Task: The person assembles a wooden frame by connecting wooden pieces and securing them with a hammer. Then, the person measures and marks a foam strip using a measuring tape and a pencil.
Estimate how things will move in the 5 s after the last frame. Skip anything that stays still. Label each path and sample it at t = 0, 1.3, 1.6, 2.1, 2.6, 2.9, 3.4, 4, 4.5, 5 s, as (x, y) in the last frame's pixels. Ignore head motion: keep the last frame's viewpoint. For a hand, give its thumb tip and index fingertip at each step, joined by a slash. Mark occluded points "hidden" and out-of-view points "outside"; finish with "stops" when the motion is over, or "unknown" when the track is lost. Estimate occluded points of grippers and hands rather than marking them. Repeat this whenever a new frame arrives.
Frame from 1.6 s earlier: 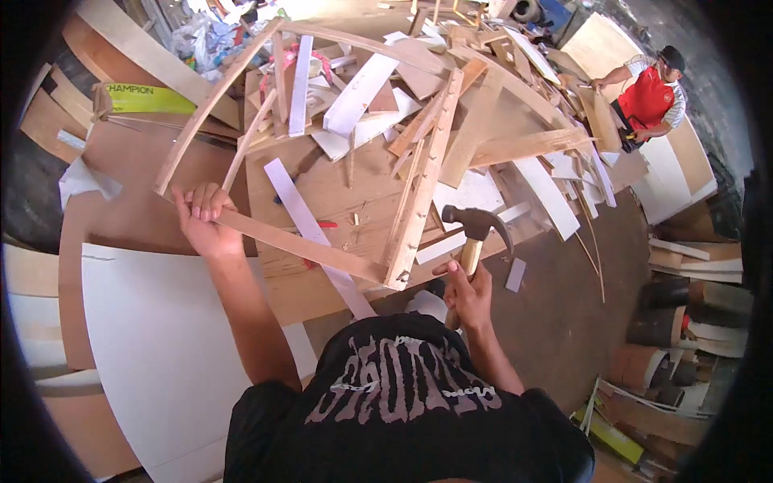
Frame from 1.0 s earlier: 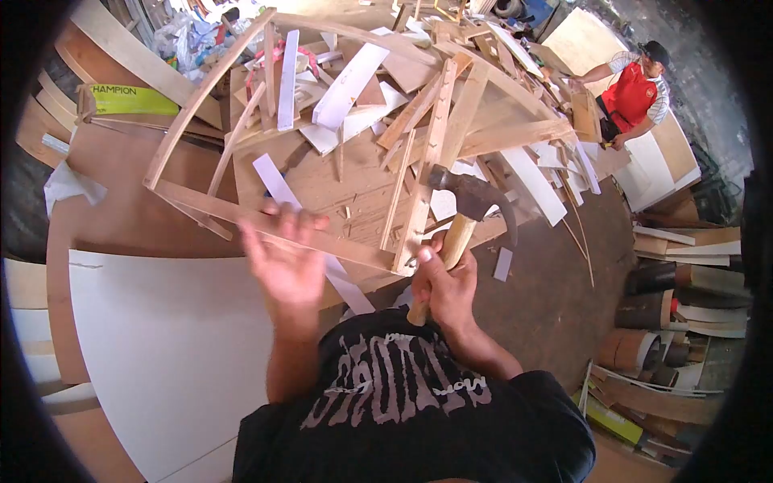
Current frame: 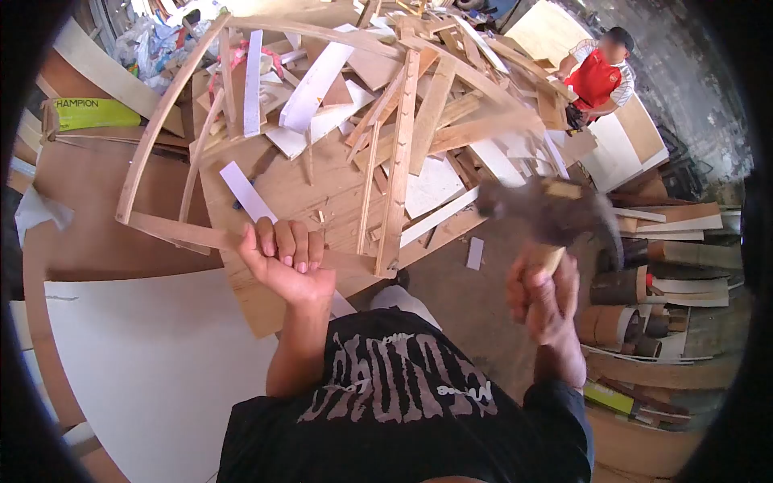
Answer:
wooden frame: (272, 139) (285, 141) (282, 143) (283, 141) (289, 128) (358, 79) (483, 43) (501, 40) (499, 40) (506, 32)
claw hammer with wooden handle: (547, 235) (527, 215) (510, 227) (474, 234) (489, 223) (511, 206) (563, 155) (565, 117) (562, 102) (559, 83)
left hand: (246, 223)/(268, 249) (261, 228)/(287, 253) (258, 228)/(285, 252) (260, 225)/(285, 250) (267, 210)/(295, 239) (311, 161)/(334, 196) (471, 101)/(471, 134) (475, 103)/(454, 121) (444, 61)/(430, 74) (454, 25)/(450, 38)
right hand: (529, 272)/(515, 274) (506, 257)/(498, 249) (503, 261)/(493, 254) (478, 257)/(478, 256) (487, 246)/(472, 254) (509, 222)/(490, 232) (552, 161)/(549, 164) (554, 102)/(559, 101) (550, 92)/(551, 98) (551, 73)/(551, 78)

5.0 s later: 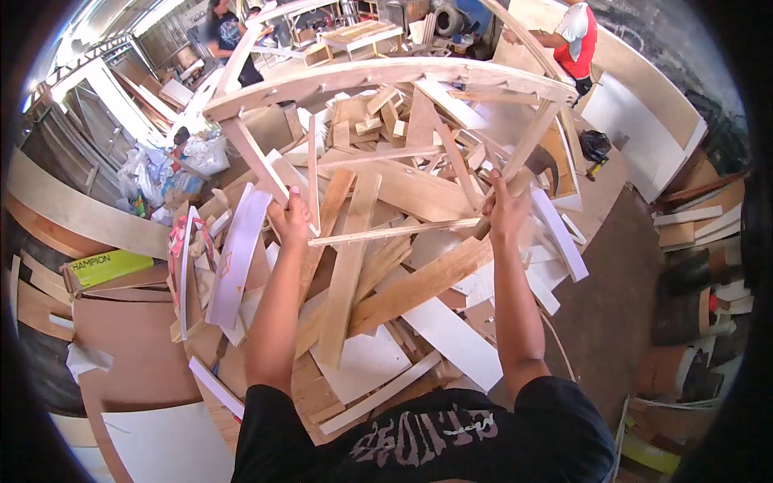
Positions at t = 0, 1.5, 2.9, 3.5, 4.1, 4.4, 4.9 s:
wooden frame: (393, 127) (383, 164) stops
claw hammer with wooden handle: (513, 187) (387, 343) (295, 392) stops
left hand: (291, 184)/(295, 206) (332, 407)/(330, 401) (269, 440)/(271, 434) (233, 446)/(237, 442) (211, 436)/(218, 435) (203, 407)/(210, 406) (183, 361)/(189, 362)
right hand: (496, 171)/(501, 176) (387, 357)/(395, 349) (305, 407)/(296, 393) (273, 432)/(273, 419) (238, 447)/(233, 437) (243, 432)/(246, 424) (202, 397)/(206, 392)

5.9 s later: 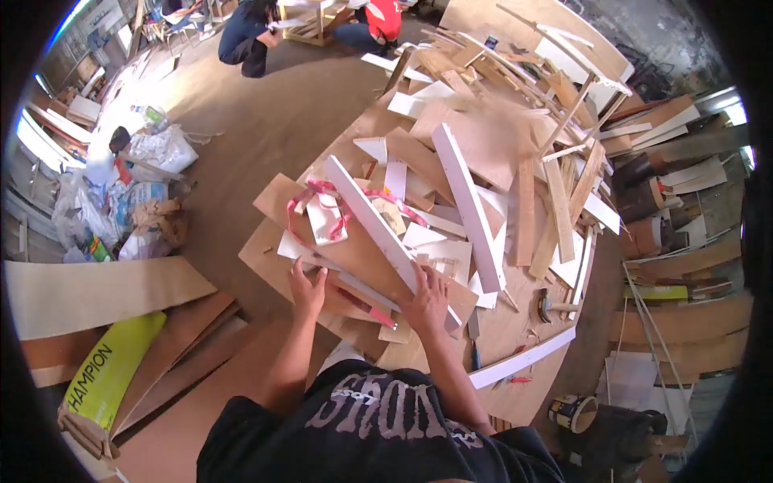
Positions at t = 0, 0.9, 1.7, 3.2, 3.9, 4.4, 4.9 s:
pink measuring tape: (332, 211) (374, 258) (442, 357) (597, 354) (607, 367) (614, 377) (618, 366)
thick white foam strip: (384, 235) (417, 259) (422, 284) stops
left hand: (319, 269)/(300, 256) (408, 347)/(417, 338) (379, 352)/(395, 347) (504, 306)/(506, 303) (562, 387)/(557, 376) (614, 380)/(611, 371) (587, 382)/(580, 373)
right hand: (401, 293)/(418, 264) (430, 317)/(448, 297) (522, 357)/(532, 357) (652, 383)/(644, 386) (631, 365)/(626, 365) (633, 382)/(633, 372) (647, 359)/(645, 350)

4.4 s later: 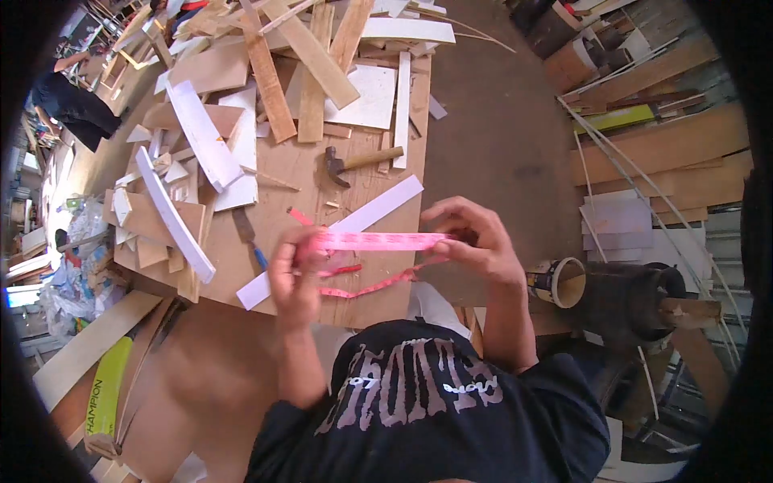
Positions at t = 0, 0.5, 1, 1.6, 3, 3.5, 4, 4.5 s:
pink measuring tape: (374, 242) (412, 212) (506, 170) (551, 186) (550, 226) (486, 239) (365, 251) (318, 268)
left hand: (322, 249)/(315, 231) (197, 263)/(198, 250) (493, 215)/(474, 195) (504, 229)/(506, 233) (433, 270)/(428, 277) (383, 309)/(387, 305) (266, 338)/(260, 334) (236, 333)/(233, 328)
right hand: (436, 245)/(429, 219) (513, 184)/(501, 167) (514, 180)/(503, 154) (584, 151)/(586, 122) (620, 165)/(621, 162) (564, 158)/(566, 153) (487, 141)/(480, 132) (474, 132)/(458, 128)

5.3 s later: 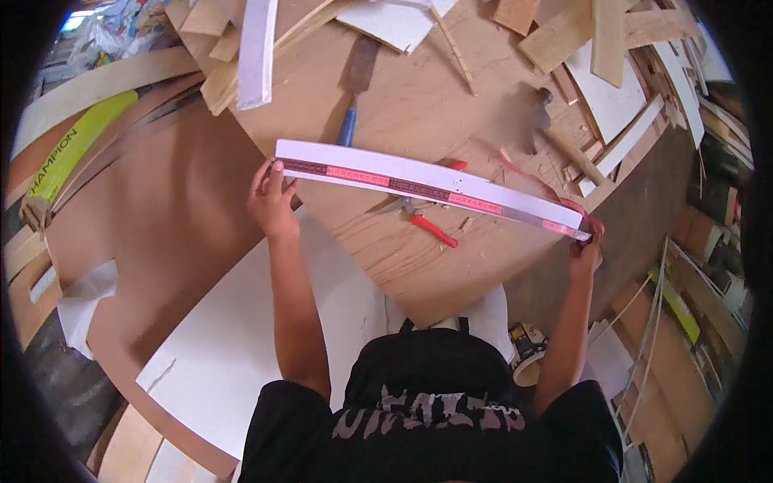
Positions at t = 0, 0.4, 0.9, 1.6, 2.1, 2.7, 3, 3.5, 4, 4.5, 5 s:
pink measuring tape: (420, 191) (419, 196) (415, 192) (417, 191) (433, 190) (479, 199) (492, 205) (493, 208) (494, 208) (499, 211) (494, 206)
long white foam strip: (435, 181) (435, 185) (428, 179) (430, 178) (441, 180) (459, 191) (470, 198) (472, 202) (476, 201) stops
right hand: (599, 231)/(591, 222) (596, 242)/(591, 234) (569, 216)/(584, 207) (589, 206)/(592, 199) (593, 207)/(595, 198) (579, 224)/(584, 204) (587, 229)/(587, 216) (583, 231)/(580, 228) (586, 238)/(586, 232) (588, 239)/(592, 237) (582, 241)/(586, 233)

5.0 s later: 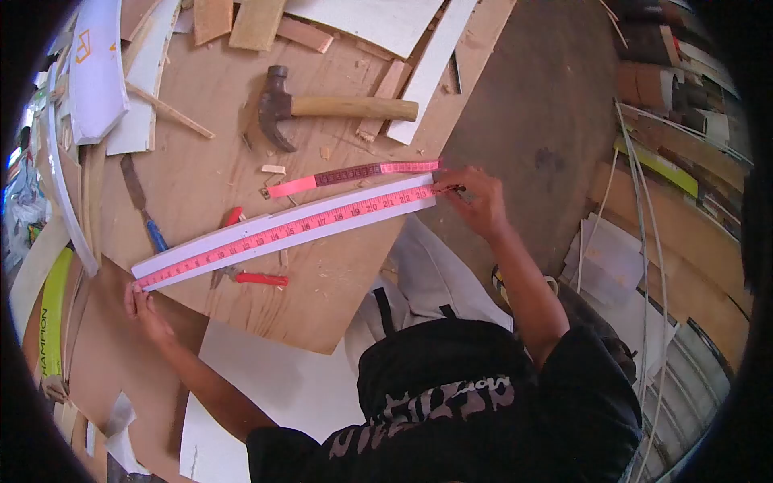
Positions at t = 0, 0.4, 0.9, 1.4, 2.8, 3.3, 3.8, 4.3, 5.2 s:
pink measuring tape: (292, 228) (298, 230) (300, 226) (297, 226) (234, 244) (251, 240) (257, 238) (258, 239) (263, 273)
long white foam strip: (287, 226) (287, 226) (294, 224) (294, 225) (251, 229) (262, 229) (265, 226) (265, 226) (267, 257)
left hand: (134, 287)/(131, 282) (137, 284)/(133, 279) (139, 282)/(137, 277) (138, 282)/(136, 278) (140, 282)/(140, 276) (139, 282)/(140, 277) (139, 283)/(141, 278) (139, 283)/(141, 277) (191, 348)/(191, 342)
right hand: (446, 195)/(442, 184) (443, 199)/(445, 187) (439, 192)/(442, 186) (438, 190)/(439, 183) (440, 187)/(441, 182) (440, 189)/(440, 182) (440, 190)/(441, 184) (438, 187)/(437, 184) (414, 154)/(412, 148)

